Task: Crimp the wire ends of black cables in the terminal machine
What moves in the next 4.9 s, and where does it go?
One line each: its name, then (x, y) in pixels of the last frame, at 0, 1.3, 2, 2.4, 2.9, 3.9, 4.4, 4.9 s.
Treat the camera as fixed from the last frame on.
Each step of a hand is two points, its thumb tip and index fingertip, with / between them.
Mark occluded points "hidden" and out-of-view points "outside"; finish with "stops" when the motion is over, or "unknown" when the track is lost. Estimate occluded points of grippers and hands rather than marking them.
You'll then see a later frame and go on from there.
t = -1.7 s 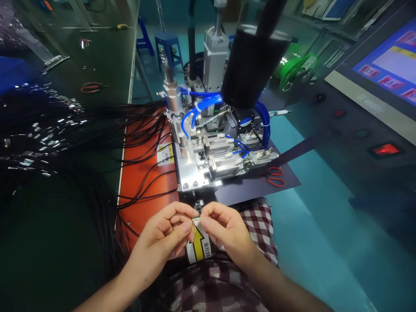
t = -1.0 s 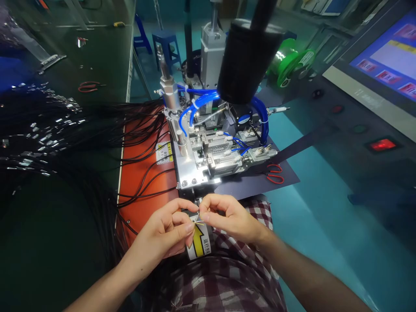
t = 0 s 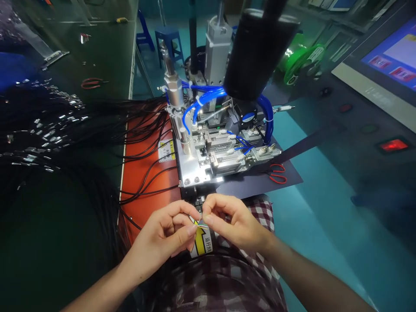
black cable with stripped wire ends: (196, 223) (192, 214) (196, 217) (200, 216) (201, 203) (203, 199) stops
left hand: (199, 223)/(199, 220) (193, 211)/(192, 218) (199, 215)/(197, 221) (200, 213)/(198, 219) (195, 206)/(200, 203) (192, 207)/(201, 199) stops
right hand: (204, 218)/(207, 222) (192, 222)/(192, 230) (201, 215)/(202, 223) (206, 215)/(207, 225) (210, 199)/(211, 205) (210, 195)/(211, 201) stops

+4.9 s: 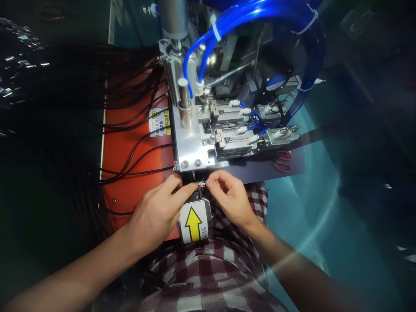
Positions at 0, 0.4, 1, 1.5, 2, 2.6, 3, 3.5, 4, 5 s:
left hand: (186, 195)/(198, 185) (186, 196)/(198, 186) (185, 196)/(198, 186) (187, 197)/(198, 186) (186, 197)/(197, 187) (187, 197)/(198, 186) (187, 197)/(197, 186) (185, 195)/(194, 188) (184, 195)/(194, 187) (175, 202)/(193, 187)

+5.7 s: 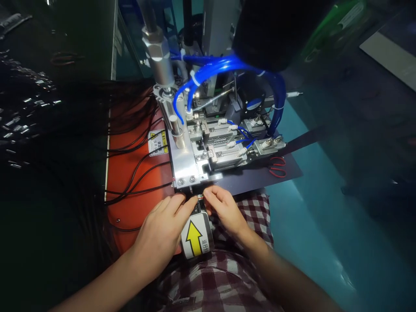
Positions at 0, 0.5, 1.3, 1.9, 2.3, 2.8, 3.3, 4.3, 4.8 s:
black cable with stripped wire ends: (199, 198) (199, 198) (153, 192) stops
black cable with stripped wire ends: hidden hidden hidden (134, 247) (160, 232) (193, 229) (203, 235) (199, 221) (196, 224)
left hand: (180, 216)/(196, 199) (185, 212)/(197, 199) (165, 234)/(167, 207) (115, 281)/(132, 289) (129, 237)/(143, 235) (180, 241)/(187, 238) (200, 243)/(209, 229) (197, 228)/(201, 213) (194, 232)/(198, 215)
right hand: (203, 191)/(206, 201) (201, 190)/(203, 200) (219, 193)/(215, 201) (237, 201)/(233, 210) (220, 222)/(219, 220) (204, 235)/(204, 227) (205, 239)/(205, 230) (207, 223)/(206, 220) (201, 229)/(203, 230)

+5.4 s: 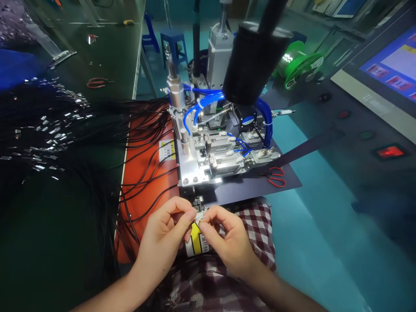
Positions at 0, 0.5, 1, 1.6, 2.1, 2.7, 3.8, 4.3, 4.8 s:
black cable with stripped wire ends: (197, 218) (199, 217) (199, 220) (201, 225) (199, 216) (201, 214) (200, 198) stops
left hand: (198, 211)/(193, 219) (199, 217)/(198, 218) (198, 217)/(201, 217) (203, 224)/(203, 224) (202, 214)/(200, 221) (204, 215)/(202, 220) (178, 209)/(194, 201) stops
right hand: (201, 223)/(203, 231) (203, 220)/(203, 226) (203, 219)/(205, 219) (204, 215)/(206, 223) (203, 213)/(203, 216) (205, 211)/(208, 219) (205, 195)/(208, 202) stops

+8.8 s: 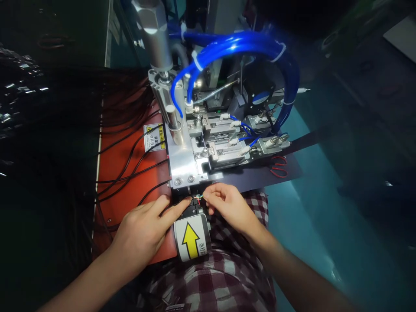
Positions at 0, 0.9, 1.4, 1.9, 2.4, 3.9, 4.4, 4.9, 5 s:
left hand: (167, 213)/(187, 200) (163, 213)/(188, 200) (165, 214)/(188, 200) (167, 213)/(187, 199) (168, 213)/(187, 200) (180, 216)/(195, 200) (180, 214)/(196, 199) stops
right hand: (205, 194)/(206, 200) (202, 199)/(204, 204) (203, 198)/(206, 205) (197, 192)/(199, 197) (204, 192)/(207, 199) (201, 189)/(205, 200) (202, 189)/(206, 200) (208, 184)/(203, 198) (207, 184)/(203, 198)

